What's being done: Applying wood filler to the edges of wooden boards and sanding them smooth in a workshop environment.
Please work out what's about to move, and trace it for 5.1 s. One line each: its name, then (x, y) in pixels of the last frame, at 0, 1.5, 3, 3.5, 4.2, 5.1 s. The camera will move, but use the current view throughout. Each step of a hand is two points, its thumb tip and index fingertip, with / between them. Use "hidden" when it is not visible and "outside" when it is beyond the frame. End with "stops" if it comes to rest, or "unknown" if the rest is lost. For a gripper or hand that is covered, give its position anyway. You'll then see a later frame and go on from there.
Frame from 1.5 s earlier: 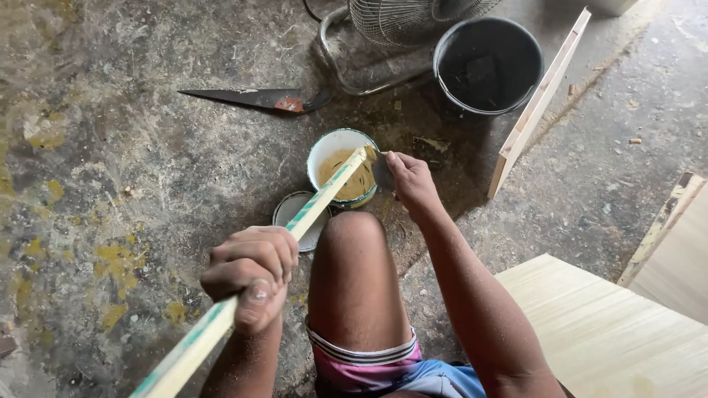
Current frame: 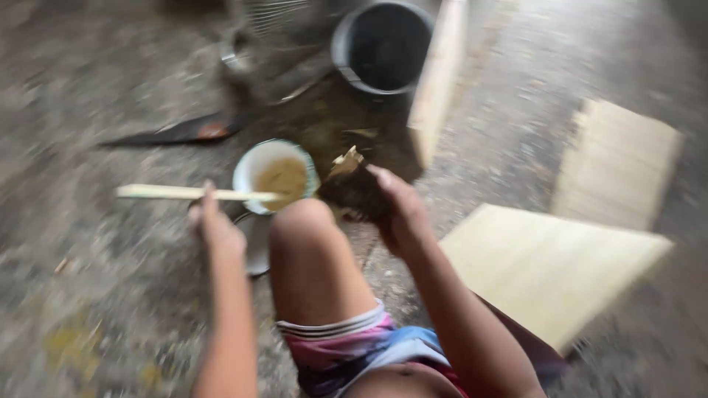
long wooden stirring stick: (199, 193) (440, 165) stops
flat metal putty scraper: (354, 190) (619, 262) (623, 283) (653, 254) (632, 315) (658, 308)
pale cream wooden board: (542, 269) (582, 225) (581, 225) (570, 227) stops
left hand: (204, 184)/(205, 197) (530, 292)/(558, 250) (531, 295)/(551, 249) (526, 294)/(550, 250) (540, 301)/(543, 252) (530, 303)/(548, 255)
right hand: (380, 171)/(359, 165) (611, 281)/(617, 257) (594, 299)/(600, 278) (634, 262)/(627, 252) (594, 321)/(593, 308) (625, 315)/(624, 301)

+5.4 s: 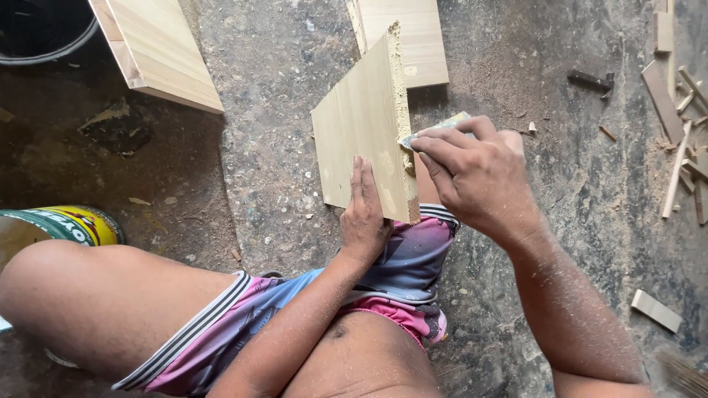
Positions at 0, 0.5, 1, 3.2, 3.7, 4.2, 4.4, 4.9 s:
flat metal putty scraper: (439, 132) (441, 168) (455, 206) hidden hidden hidden (502, 137) (350, 139)
pale cream wooden board: (363, 127) (363, 130) (366, 126) outside (393, 3) stops
wooden board with brown edge: (157, 44) (157, 44) (157, 44) (157, 44) (157, 44) outside (237, 63) (309, 184)
left hand: (381, 213)/(365, 162) (387, 206)/(361, 165) (396, 204)/(355, 164) (369, 28)/(352, 27) (142, 48)/(69, 60) (115, 73)/(71, 51) (229, 196)/(197, 179) (322, 291)/(273, 252)
right hand: (423, 154)/(417, 146) (425, 196)/(419, 186) (423, 242)/(420, 224) unknown

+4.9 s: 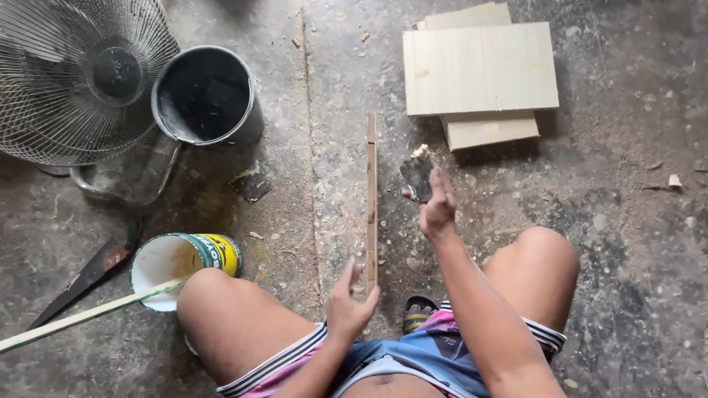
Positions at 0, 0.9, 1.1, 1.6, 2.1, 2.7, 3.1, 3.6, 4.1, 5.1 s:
flat metal putty scraper: (417, 177) (381, 140) (382, 142) (408, 158) (398, 137) (399, 153) (408, 144) (408, 148) (401, 136) (459, 169)
wooden board with brown edge: (372, 205) (377, 204) (378, 207) (377, 207) (382, 203) stops
left hand: (378, 289)/(350, 252) (384, 205)/(373, 162) (385, 204)/(372, 162) (385, 204)/(371, 163) (388, 207)/(376, 164) (388, 207)/(376, 163) (388, 208)/(375, 165) (390, 210)/(379, 167) (392, 206)/(381, 165) (390, 203)/(378, 165)
right hand: (436, 168)/(424, 155) (383, 155)/(379, 137) (381, 157)/(378, 139) (390, 167)/(389, 157) (399, 138)/(393, 138) (400, 156)/(395, 158) (402, 149)/(393, 136) (397, 161)/(393, 145) (402, 140)/(394, 135) (468, 164)/(453, 156)

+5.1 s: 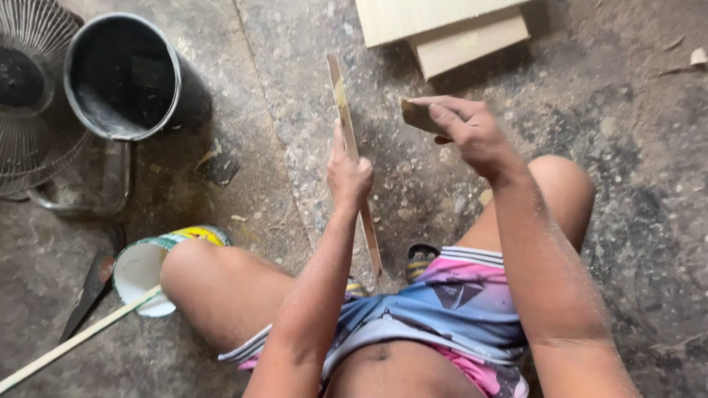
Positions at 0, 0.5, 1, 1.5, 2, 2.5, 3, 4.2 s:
flat metal putty scraper: (423, 116) (525, 122) (537, 99) (532, 98) (376, 85) (322, 56) (359, 69) hidden
wooden board with brown edge: (354, 166) (376, 181) (378, 169) (325, 150) (329, 161) (323, 157) (320, 156) (285, 185)
left hand: (361, 164)/(339, 123) (346, 193)/(349, 154) (364, 193)/(382, 190) (326, 145)/(321, 151) (358, 150)/(326, 118) (364, 141)/(327, 108) (352, 143)/(318, 115) (229, 210)/(167, 135)
right hand: (432, 109)/(414, 101) (572, 112)/(537, 91) (586, 88)/(545, 67) (578, 84)/(549, 63) (384, 80)/(373, 64) (323, 66)/(317, 46) (351, 79)/(355, 69) (354, 177)/(338, 164)

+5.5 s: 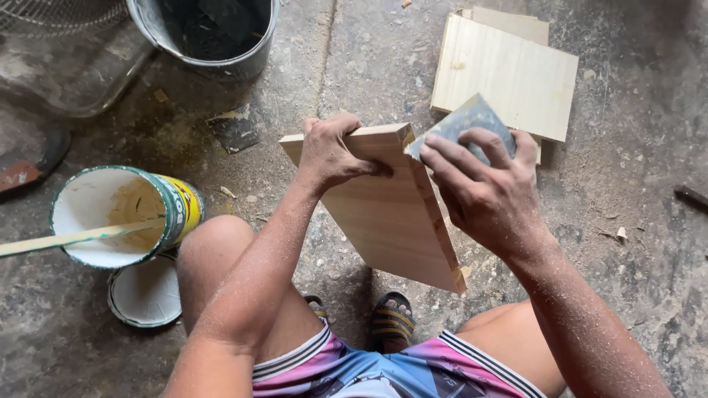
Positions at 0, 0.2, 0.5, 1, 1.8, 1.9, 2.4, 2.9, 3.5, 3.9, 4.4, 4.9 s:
flat metal putty scraper: (465, 130) (454, 114) (457, 128) (466, 170) (470, 166) (481, 170) (460, 152) (463, 147) (446, 123) (457, 169) (473, 220) (452, 179)
left hand: (391, 172)/(358, 146) (391, 173)/(361, 145) (392, 171)/(361, 143) (388, 169)/(362, 138) (386, 164)/(363, 130) (386, 164)/(363, 131) (388, 164)/(353, 140) (386, 165)/(355, 140) (385, 165)/(355, 138) (384, 165)/(355, 139) (378, 159)/(352, 134) (381, 157)/(349, 131)
right hand: (427, 169)/(421, 146) (414, 160)/(411, 132) (417, 171)/(412, 143) (441, 199)/(429, 182) (437, 194)/(431, 174) (450, 195)/(441, 179) (422, 190)/(416, 167) (425, 181)/(417, 169) (411, 171)/(406, 146) (424, 203)/(418, 185) (468, 249)/(459, 231) (424, 207)/(419, 194)

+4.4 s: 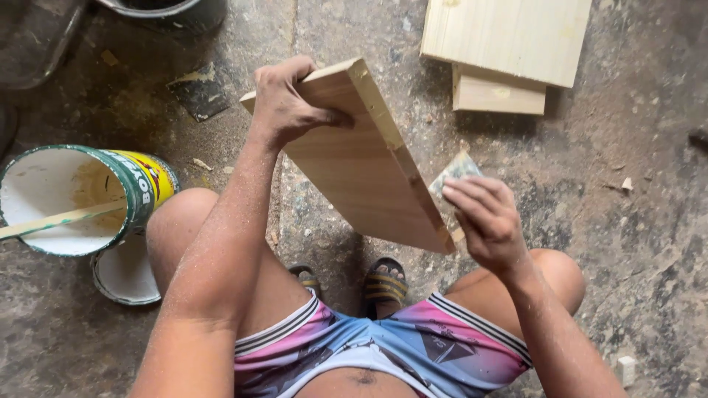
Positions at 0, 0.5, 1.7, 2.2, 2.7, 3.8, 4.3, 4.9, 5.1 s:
flat metal putty scraper: (457, 178) (433, 135) (456, 178) (438, 127) (430, 110) (441, 192) (417, 185) (506, 235) (425, 257)
wooden board with brown edge: (354, 160) (354, 154) (356, 157) (353, 159) (351, 169) (358, 171) (364, 172) (396, 183) (358, 261)
left hand: (351, 118)/(320, 90) (354, 115)/(317, 87) (356, 113)/(323, 85) (359, 115)/(328, 88) (357, 118)/(319, 92) (346, 118)/(327, 80) (352, 134)/(362, 129) (384, 186)/(390, 183) (318, 287)/(306, 263)
right hand: (452, 210)/(442, 191) (404, 168)/(398, 153) (427, 212)/(421, 190) (405, 163)/(392, 150) (396, 154)/(389, 130) (463, 188)/(448, 168) (445, 179)/(441, 167) (541, 264)/(519, 229) (469, 285)/(436, 221)

